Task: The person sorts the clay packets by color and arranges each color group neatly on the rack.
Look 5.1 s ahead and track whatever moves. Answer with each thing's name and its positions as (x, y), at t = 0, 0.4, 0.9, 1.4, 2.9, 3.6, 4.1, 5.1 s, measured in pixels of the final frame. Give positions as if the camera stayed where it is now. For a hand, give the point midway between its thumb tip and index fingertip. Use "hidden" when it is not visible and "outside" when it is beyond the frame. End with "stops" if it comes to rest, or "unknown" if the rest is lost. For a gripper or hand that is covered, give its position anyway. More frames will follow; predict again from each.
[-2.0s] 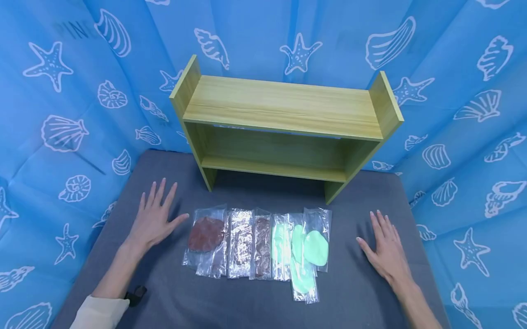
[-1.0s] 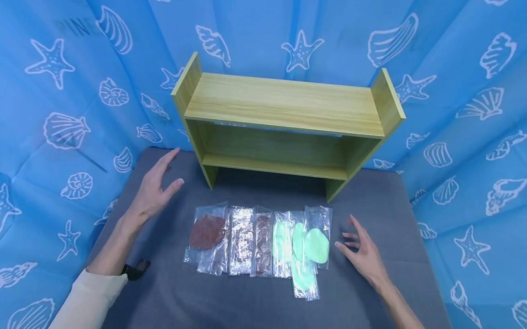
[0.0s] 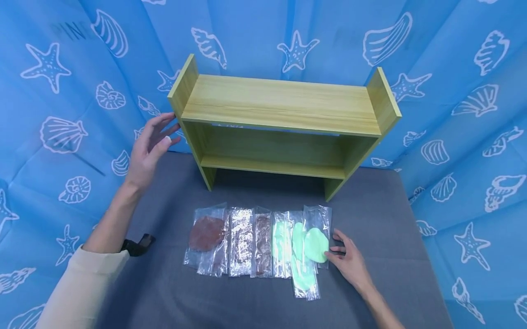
round green clay packet: (316, 243) (316, 244) (314, 242) (313, 241) (314, 240) (313, 234) (311, 225) (309, 197)
left hand: (176, 126) (174, 110) (177, 90) (180, 87) (180, 86) (189, 76) stops
right hand: (335, 241) (331, 242) (322, 241) (320, 240) (317, 239) (315, 232) (319, 222) (326, 197)

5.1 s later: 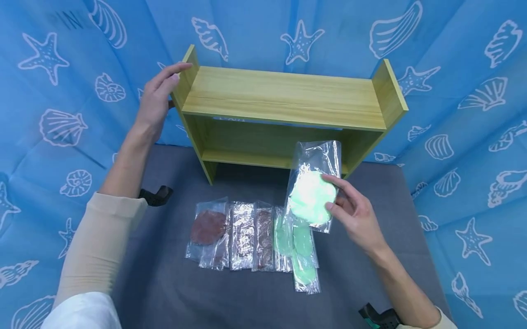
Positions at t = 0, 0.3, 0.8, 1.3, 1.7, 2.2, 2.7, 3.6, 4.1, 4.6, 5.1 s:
round green clay packet: (312, 192) (308, 182) (296, 158) (292, 121) (288, 97) (262, 83) (237, 78) (213, 87) (211, 92) stops
right hand: (329, 192) (327, 186) (318, 154) (313, 114) (307, 91) (281, 74) (255, 63) (231, 78) (230, 86) (236, 80) (265, 89)

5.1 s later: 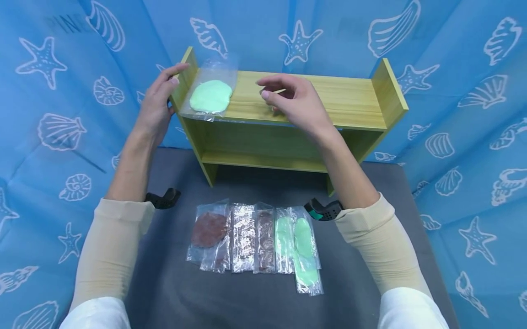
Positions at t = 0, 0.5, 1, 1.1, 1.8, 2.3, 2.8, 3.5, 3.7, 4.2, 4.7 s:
right hand: (265, 89) (295, 113) (315, 146) (318, 153) (324, 201) (322, 218) (320, 229) (311, 235) (309, 236) (307, 236) (308, 229)

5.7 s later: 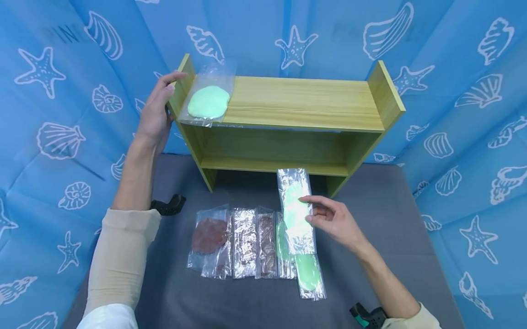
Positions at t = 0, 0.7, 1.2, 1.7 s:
long oval green clay packet: (296, 210) (294, 188) (285, 162) (272, 120)
right hand: (309, 211) (309, 191) (301, 163) (286, 119)

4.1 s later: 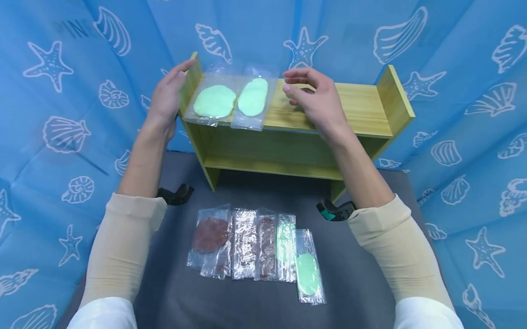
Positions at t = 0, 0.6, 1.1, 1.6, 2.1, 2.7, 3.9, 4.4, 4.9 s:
right hand: (288, 82) (313, 123) (325, 170) (326, 200) (329, 227) (327, 250) (312, 269) stops

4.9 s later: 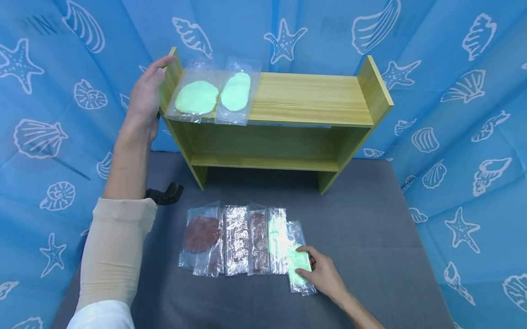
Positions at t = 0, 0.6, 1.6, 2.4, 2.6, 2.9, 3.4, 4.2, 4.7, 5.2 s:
wide oblong green clay packet: (299, 261) (303, 248) (302, 213) (303, 173) (298, 160) (290, 139) (285, 109) (274, 89) (272, 93) (271, 98)
right hand: (300, 261) (309, 247) (313, 213) (314, 176) (308, 162) (300, 141) (294, 110) (283, 89) (281, 92) (287, 85)

